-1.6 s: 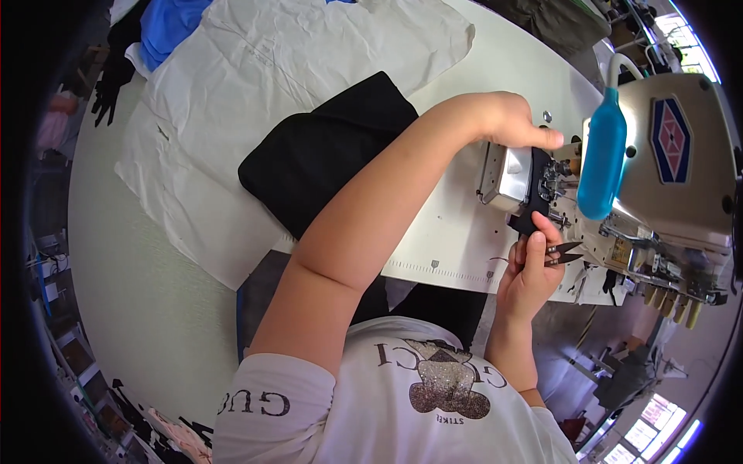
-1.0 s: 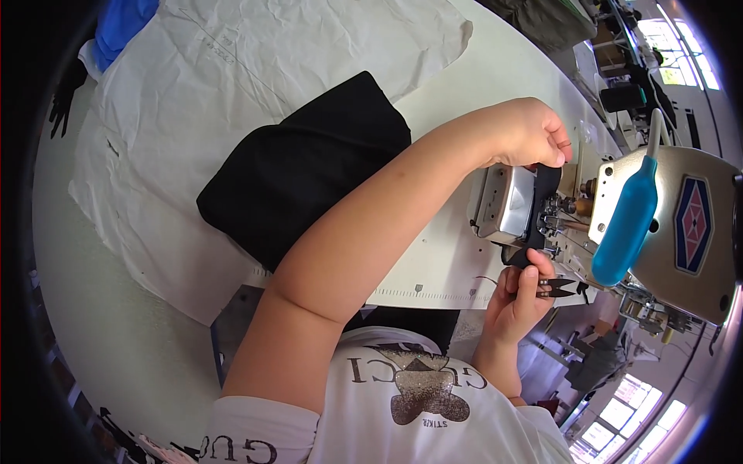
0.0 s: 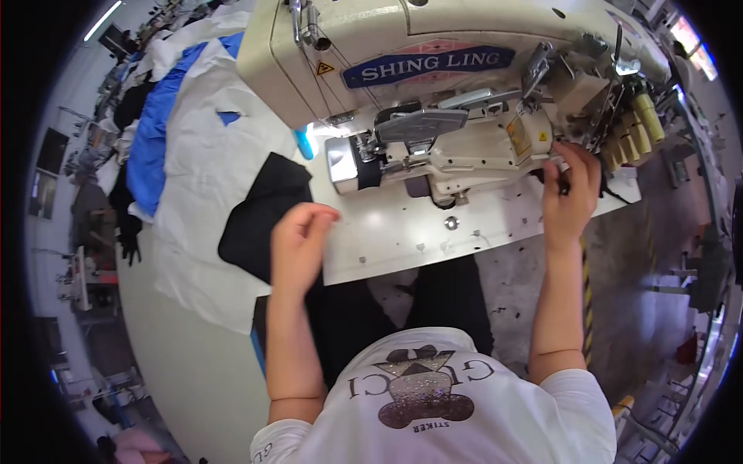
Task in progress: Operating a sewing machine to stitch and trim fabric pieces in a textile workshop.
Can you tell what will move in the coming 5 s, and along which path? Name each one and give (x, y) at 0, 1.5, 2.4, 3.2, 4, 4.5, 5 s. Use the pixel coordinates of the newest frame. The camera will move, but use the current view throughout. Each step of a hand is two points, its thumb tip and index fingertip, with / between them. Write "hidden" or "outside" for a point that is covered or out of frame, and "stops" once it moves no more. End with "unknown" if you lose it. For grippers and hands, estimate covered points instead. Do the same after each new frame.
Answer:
black metal thread snips: (564, 183) (543, 278) (550, 274) (519, 276) (488, 237) (478, 247) (490, 241)
hinged cream sewing machine cover: (488, 153) (473, 232) stops
thin black thread: hidden hidden hidden hidden (453, 233) (452, 240) (431, 230)
left hand: (328, 214)/(334, 215) (384, 159)/(383, 149) (393, 205)/(401, 211) (448, 254)/(444, 252) (442, 234)/(443, 230) (439, 226)/(433, 228) (427, 237)/(413, 216)
right hand: (556, 166)/(558, 145) (537, 260)/(539, 258) (530, 250)/(525, 243) (496, 275)/(488, 279) (468, 236)/(471, 228) (458, 247)/(466, 241) (459, 241)/(465, 219)

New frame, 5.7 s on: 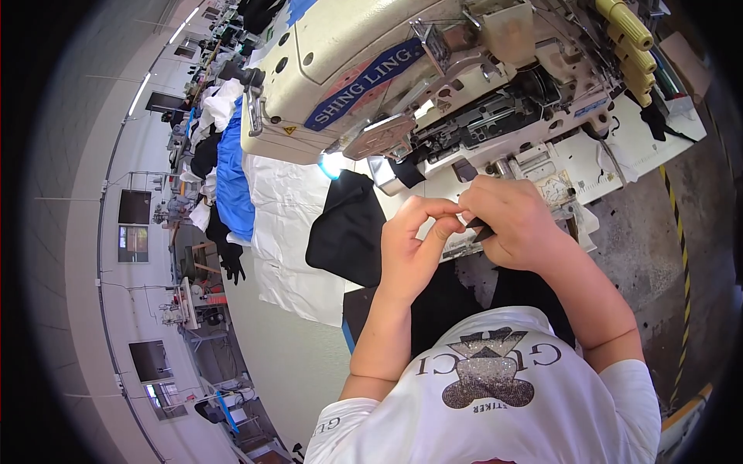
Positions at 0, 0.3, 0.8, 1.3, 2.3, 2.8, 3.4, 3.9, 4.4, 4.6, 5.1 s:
black metal thread snips: (481, 229) (483, 219) (479, 215) (492, 178) (597, 169) (598, 169) (598, 169) (549, 180) (466, 180) (463, 178) (459, 176)
left hand: (459, 220)/(455, 211) (456, 218)/(455, 214) (457, 218)/(454, 211) (443, 197)/(445, 198) (419, 192)/(422, 197) (418, 183)/(420, 182) (417, 180)/(418, 183) (423, 182)/(425, 183) stops
right hand: (479, 223)/(476, 212) (469, 217)/(476, 206) (470, 214)/(475, 200) (464, 187)/(481, 168) (616, 153)/(616, 138) (550, 179)/(546, 171) (616, 178)/(613, 164) (553, 190)/(546, 166) (468, 187)/(472, 180) (465, 183)/(469, 179) (462, 181)/(469, 177)

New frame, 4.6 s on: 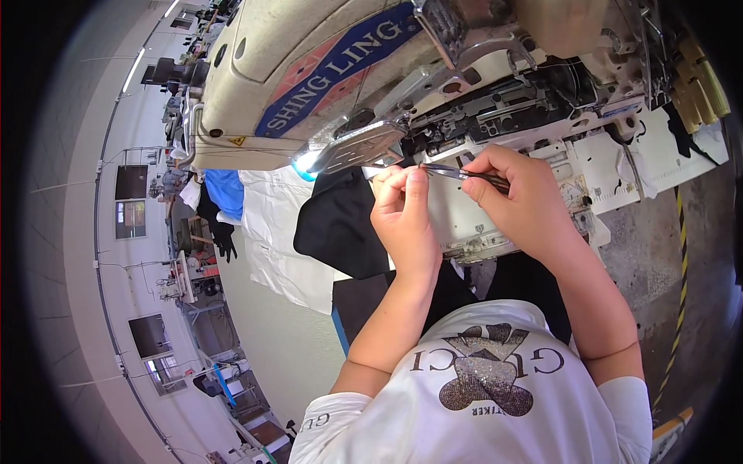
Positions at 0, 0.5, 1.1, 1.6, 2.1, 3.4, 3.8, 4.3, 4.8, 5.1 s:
black metal thread snips: (467, 175) (463, 174) (459, 163) (430, 153) (427, 149) (426, 149) (425, 147) (428, 143) hidden hidden
left hand: (418, 173)/(422, 173) (420, 171)/(421, 173) (411, 173)/(406, 165) (407, 174)/(398, 165) (407, 175)/(399, 165) (406, 176)/(398, 166) (406, 176)/(398, 166) (398, 179)/(392, 169) (395, 187)/(393, 177) (396, 188)/(393, 178)
right hand: (468, 185)/(474, 178) (466, 182)/(474, 177) (462, 171)/(476, 170) (443, 158)/(458, 160) (442, 155)/(456, 157) (440, 153)/(454, 153) (436, 152)/(452, 152) (448, 152)/(462, 149) (441, 118)/(441, 115) (434, 122)/(431, 115)

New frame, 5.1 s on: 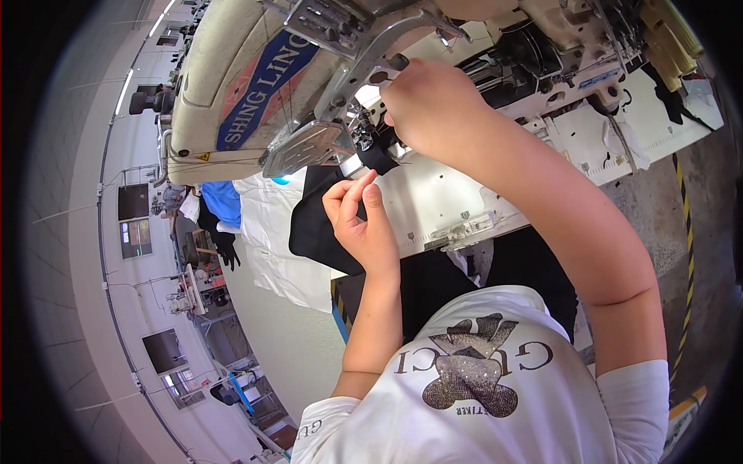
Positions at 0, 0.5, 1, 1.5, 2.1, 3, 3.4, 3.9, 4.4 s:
black metal thread snips: hidden hidden hidden (402, 115) (400, 205) (404, 217) (427, 193) (404, 85) (399, 87)
left hand: (374, 183)/(372, 173) (372, 183)/(369, 173) (372, 184)/(372, 175) (370, 184)/(372, 174) (365, 201)/(391, 185) (374, 212)/(400, 197) (377, 189)/(418, 177) (384, 212)/(407, 201) (386, 207)/(406, 198)
right hand: (404, 113)/(400, 107) (403, 110)/(402, 106) (395, 110)/(396, 104) (409, 111)/(424, 102) (411, 155)/(400, 141) (393, 119)/(387, 115) (417, 218)/(412, 184) (391, 95)/(400, 92) (385, 106)/(390, 107)

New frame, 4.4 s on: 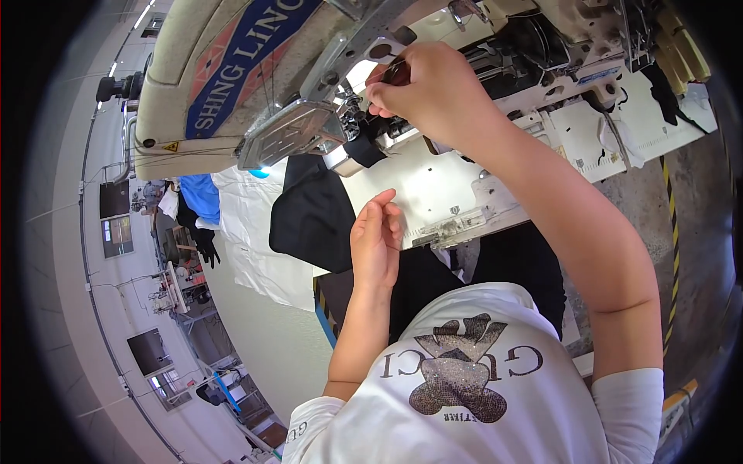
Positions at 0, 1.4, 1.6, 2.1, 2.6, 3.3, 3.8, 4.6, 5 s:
black metal thread snips: (390, 74) (387, 73) (387, 71) (390, 71) (392, 71) (413, 88) (430, 144) (432, 177) (484, 232)
thin black thread: hidden hidden hidden hidden hidden hidden (401, 161) (424, 176) (438, 186)
right hand: (375, 94)/(380, 95) (370, 87)/(390, 94) (370, 88)/(390, 93) (380, 83)/(390, 91) (379, 81)/(389, 87) (397, 98)/(402, 91) (426, 163)/(424, 156) (410, 190)/(395, 182) (464, 241)/(447, 240)

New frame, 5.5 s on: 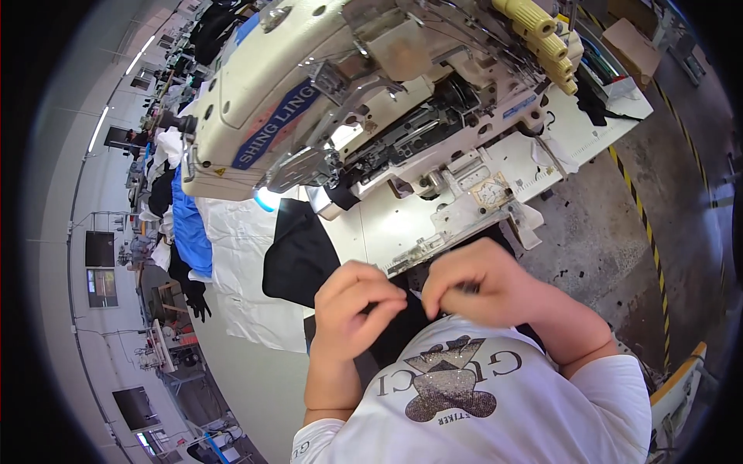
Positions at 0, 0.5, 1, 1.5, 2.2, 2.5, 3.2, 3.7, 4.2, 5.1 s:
black metal thread snips: (468, 287) (458, 278) (448, 272) (452, 279) (452, 269) (456, 270) (328, 269) (341, 289) (358, 268) (425, 238)
thin black thread: (363, 238) (356, 243) (342, 250) (348, 249) (345, 242) (343, 243) (330, 243) (321, 242) (327, 237) (350, 235)
left hand: (403, 305)/(397, 300) (399, 313)/(394, 298) (390, 296)/(381, 287) (404, 301)/(396, 286) (399, 299)/(381, 279) (391, 295)/(378, 288) (300, 320)/(291, 324) (287, 302)/(291, 310) (285, 289)/(292, 288) (355, 263)/(350, 259)
right hand: (442, 297)/(433, 308) (417, 295)/(417, 292) (410, 292)/(422, 289) (418, 294)/(427, 289) (415, 287)/(421, 283) (412, 286)/(417, 282) (305, 305)/(302, 303) (306, 294)/(304, 290) (317, 282)/(318, 277) (388, 235)/(374, 228)

